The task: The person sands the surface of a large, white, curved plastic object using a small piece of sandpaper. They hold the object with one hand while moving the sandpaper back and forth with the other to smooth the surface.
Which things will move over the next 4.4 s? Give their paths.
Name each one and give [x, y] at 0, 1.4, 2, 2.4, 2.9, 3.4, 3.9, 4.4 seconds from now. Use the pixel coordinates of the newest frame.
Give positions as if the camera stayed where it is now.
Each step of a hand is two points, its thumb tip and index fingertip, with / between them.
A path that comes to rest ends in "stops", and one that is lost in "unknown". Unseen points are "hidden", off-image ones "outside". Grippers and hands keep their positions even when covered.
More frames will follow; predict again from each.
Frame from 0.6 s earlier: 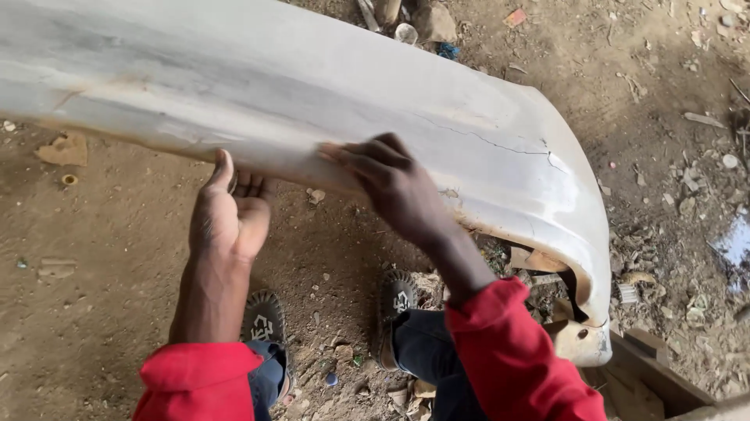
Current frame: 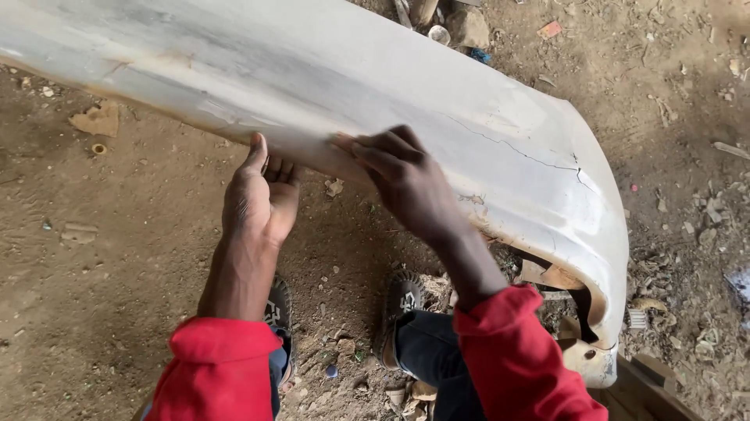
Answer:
small piece of sandpaper: [342, 141] [348, 156] [323, 147] [275, 126] [354, 154] [399, 170] [402, 169] [367, 156]
white plastic car bumper: [369, 91] [355, 93] [356, 93] [358, 82] [369, 96] [377, 95] [386, 94] [390, 103]
left hand: [253, 126]/[265, 132] [228, 124]/[263, 133] [233, 133]/[269, 134] [235, 134]/[278, 126] [241, 129]/[272, 138] [246, 132]/[276, 134] [254, 138]/[274, 142] [248, 131]/[276, 139]
right hand: [353, 160]/[344, 151] [362, 173]/[354, 166] [339, 165]/[331, 160] [282, 143]/[281, 138] [367, 170]/[361, 163] [411, 186]/[402, 181] [413, 185]/[405, 180] [381, 170]/[375, 165]

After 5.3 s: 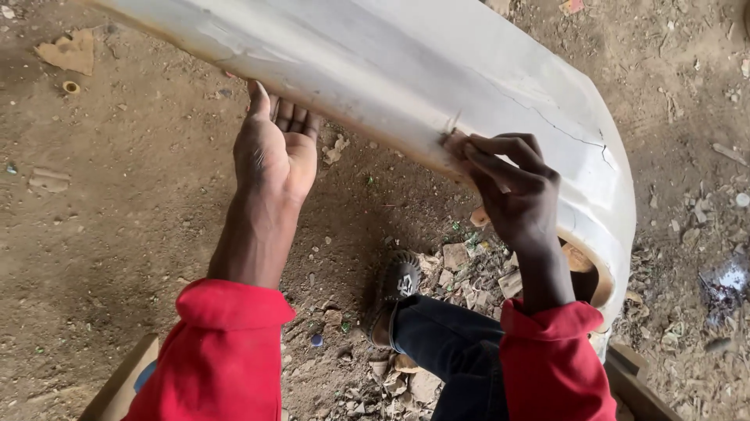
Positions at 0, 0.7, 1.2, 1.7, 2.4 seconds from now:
small piece of sandpaper: [455, 143] [408, 131] [440, 126] [425, 117] [415, 132]
white plastic car bumper: [410, 61] [412, 68] [390, 44] [383, 45] [371, 55]
left hand: [245, 76]/[276, 81] [325, 112]/[354, 122] [319, 104]/[359, 113] [328, 109]/[357, 122] [325, 113]/[356, 122]
right hand: [464, 164]/[461, 155] [418, 150]/[413, 140] [456, 142]/[446, 131] [430, 129]/[419, 121] [430, 147]/[416, 140]

